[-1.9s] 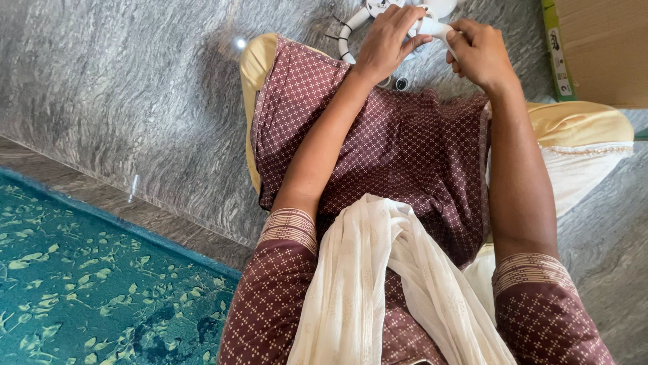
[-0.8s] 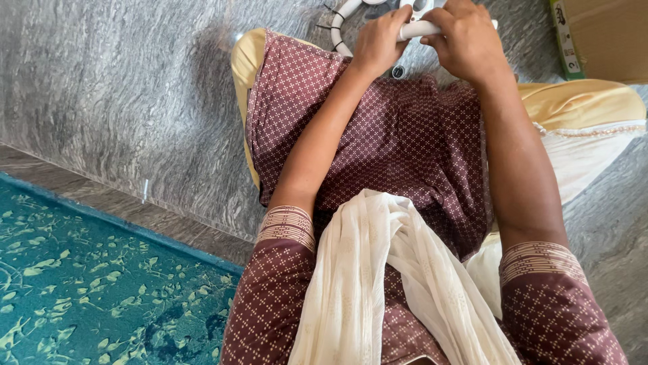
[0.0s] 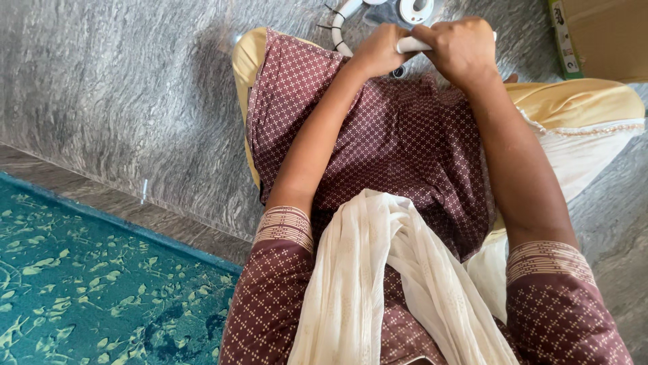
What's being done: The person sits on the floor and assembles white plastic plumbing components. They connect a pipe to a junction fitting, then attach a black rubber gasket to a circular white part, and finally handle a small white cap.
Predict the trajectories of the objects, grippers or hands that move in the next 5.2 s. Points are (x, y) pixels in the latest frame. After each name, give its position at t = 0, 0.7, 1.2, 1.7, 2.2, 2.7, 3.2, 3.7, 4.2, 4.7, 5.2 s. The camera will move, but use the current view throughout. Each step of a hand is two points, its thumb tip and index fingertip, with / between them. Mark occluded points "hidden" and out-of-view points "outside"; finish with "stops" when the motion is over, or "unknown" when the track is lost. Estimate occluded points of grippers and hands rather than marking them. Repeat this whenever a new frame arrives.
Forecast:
white curved pipe with elbow: (440, 42) (460, 18) (461, 19) (461, 20) (457, 24) (459, 19) (461, 17) (465, 14) (478, 9) (473, 3) (463, 6)
white curved pipe with black zip ties: (338, 21) (338, 21) (338, 21) (338, 21) (338, 21) (338, 21) (338, 21) (338, 21) (338, 21) (335, 11) outside
small white plastic fitting: (403, 22) (406, 10) (406, 7) (406, 9) (401, 17) (402, 6) (385, 3) (396, 26) (398, 45) stops
left hand: (417, 56)/(420, 46) outside/(406, 11) (407, 16)/(409, 3) (404, 7)/(413, 3) outside/(408, 13) (398, 7)/(409, 4) outside/(387, 14) (394, 12)/(390, 25) (382, 21)/(381, 8) (338, 9)/outside (372, 7)/outside
right hand: (420, 44)/(426, 41) (438, 24)/(442, 5) (438, 23)/(446, 8) (438, 25)/(447, 9) (435, 28)/(443, 15) (435, 23)/(446, 12) (440, 19)/(443, 9) (449, 16)/outside (462, 5)/outside (460, 7)/outside (451, 10)/outside

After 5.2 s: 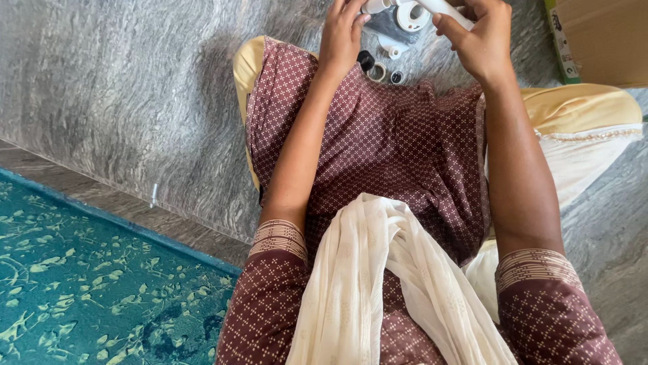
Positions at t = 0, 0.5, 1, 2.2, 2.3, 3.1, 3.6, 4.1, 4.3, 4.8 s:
white curved pipe with elbow: (453, 14) (439, 17) (439, 23) (442, 19) (446, 20) (443, 23) (445, 28) (436, 35) (436, 16) (431, 29)
white curved pipe with black zip ties: (354, 10) (354, 16) (353, 16) (356, 17) (358, 19) (361, 44) (364, 47) (367, 44) (366, 43) (364, 61)
left hand: (367, 16)/outside (370, 23)/(372, 0) (371, 20)/outside (384, 20)/outside (384, 20)/outside (394, 34)/(394, 15) (396, 36)/(393, 20) (397, 35)/(397, 14) (396, 31)/(395, 16) (407, 54)/(408, 38)
right hand: (440, 19)/(443, 2) (432, 25)/(432, 7) (437, 25)/(438, 16) (441, 22)/(439, 9) (438, 23)/(439, 14) (440, 33)/(440, 18) (439, 35)/(438, 22) (434, 32)/(433, 25) (462, 11)/(443, 7) (436, 10)/(432, 16)

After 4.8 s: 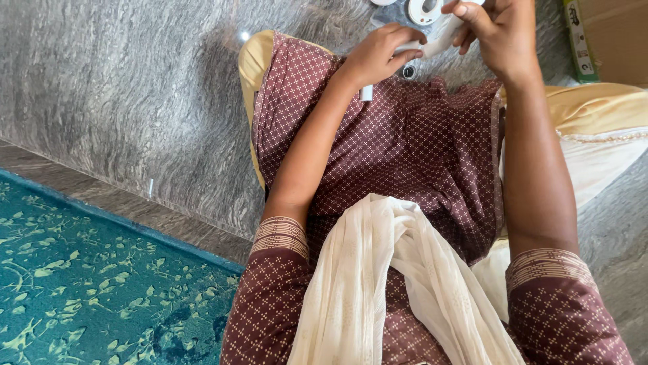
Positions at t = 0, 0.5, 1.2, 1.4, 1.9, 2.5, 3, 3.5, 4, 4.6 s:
white curved pipe with elbow: (451, 26) (452, 15) (474, 18) (476, 23) (479, 35) (488, 24) (425, 44) (438, 46) (424, 58) (466, 34)
white curved pipe with black zip ties: (377, 58) (379, 40) (379, 44) (379, 45) (382, 48) (361, 28) (355, 29) (371, 41) (381, 54) (401, 43)
left hand: (421, 50)/(423, 33) (418, 31)/(417, 13) (425, 40)/(412, 28) (424, 42)/(413, 29) (425, 49)/(418, 36) outside outside (380, 12)/(377, 12) (387, 28)/(381, 29) (435, 59)/(428, 37)
right hand: (457, 5)/(452, 12) (443, 32)/(444, 5) (442, 41)/(447, 31) (443, 43)/(448, 33) (443, 38)/(451, 36) (471, 7)/(468, 3) (434, 28)/outside (455, 20)/(457, 0) (417, 44)/(416, 14) outside

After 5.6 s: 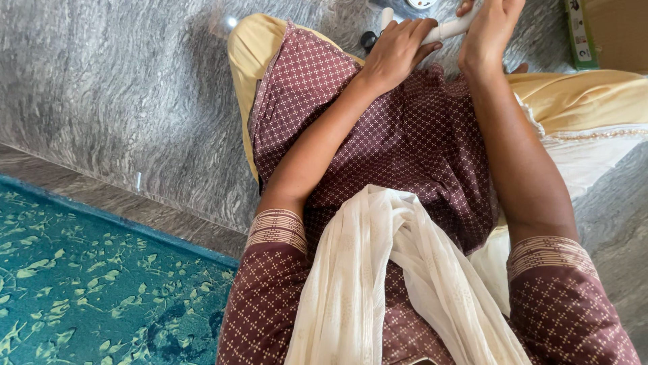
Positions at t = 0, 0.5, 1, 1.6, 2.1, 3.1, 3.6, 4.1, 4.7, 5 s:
white curved pipe with elbow: (466, 22) (460, 26) (466, 21) (465, 18) outside outside outside outside outside outside
white curved pipe with black zip ties: (393, 43) (395, 59) (397, 57) (388, 48) (394, 39) (392, 48) (395, 48) (374, 30) (338, 45) (360, 40)
left hand: (441, 45)/(434, 25) (439, 52)/(430, 39) (442, 52)/(435, 43) (439, 44)/(433, 21) (419, 21)/(428, 3) (431, 30)/(428, 19) (428, 34)/(420, 18) outside (324, 12)/(337, 12) (365, 22)/(373, 14)
right hand: outside outside outside outside (454, 24)/outside outside outside (429, 0)/outside outside outside

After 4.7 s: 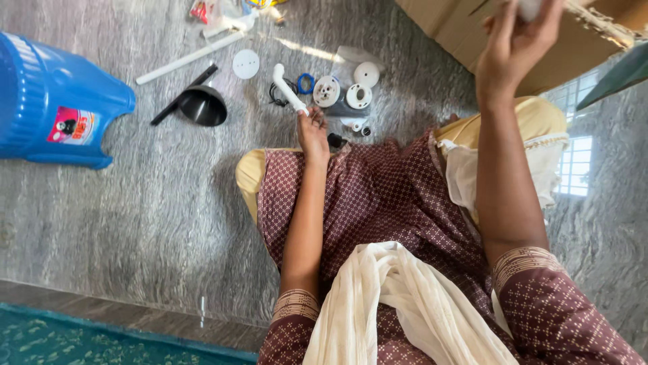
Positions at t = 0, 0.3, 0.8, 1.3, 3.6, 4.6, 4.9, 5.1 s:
white curved pipe with elbow: (285, 88) (314, 63) (371, 66) hidden hidden hidden hidden hidden
white curved pipe with black zip ties: (317, 130) (328, 122) (356, 108) hidden hidden hidden hidden hidden
black cylindrical socket: (334, 140) hidden hidden hidden (343, 87) (370, 52) (385, 53) (381, 62)
cream-yellow ring: hidden hidden hidden hidden (354, 120) (348, 97) (346, 90) (345, 89)
left hand: (300, 112)/(310, 109) (327, 110)/(332, 103) (359, 98)/(362, 84) (371, 114)/(364, 101) (341, 89)/(342, 85) (360, 114)/(355, 101) (344, 89)/(347, 82) (343, 87)/(346, 81)
right hand: (513, 2)/outside (480, 10)/outside (378, 75)/(381, 44) outside (371, 70)/(368, 47) (382, 61)/(387, 42) (391, 59)/(404, 39) (387, 71)/(391, 55)

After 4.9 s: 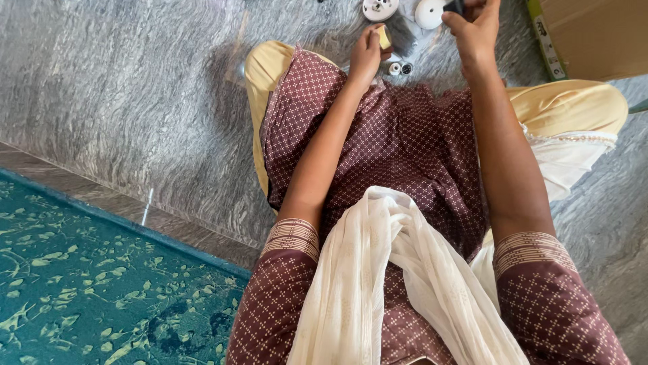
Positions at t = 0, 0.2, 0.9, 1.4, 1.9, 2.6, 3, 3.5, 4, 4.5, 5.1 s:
black cylindrical socket: (454, 7) (442, 17) (411, 27) (419, 49) (417, 41) (416, 35) stops
small black ring insert: (407, 69) (407, 69) (407, 69) (407, 69) (407, 57) (406, 40) (407, 41) (409, 34) (406, 35) (411, 32) (411, 34)
left hand: (379, 35)/(383, 28) (378, 33)/(383, 27) (383, 34)/(390, 33) (386, 72)/(391, 47) (405, 64)/(399, 45) (402, 48)/(397, 24) (407, 46)/(399, 19) (403, 39)/(400, 23) (400, 36)/(400, 33) (406, 39)/(407, 24) (405, 40)/(407, 28)
right hand: (448, 17)/outside (435, 30)/(446, 12) (407, 43)/(410, 19) (417, 62)/(418, 43) (415, 52)/(416, 31) (416, 47)/(417, 24) (409, 47)/(405, 34) (409, 41)/(409, 21) (413, 36)/(411, 18) (412, 39)/(410, 20) (411, 38)/(411, 27)

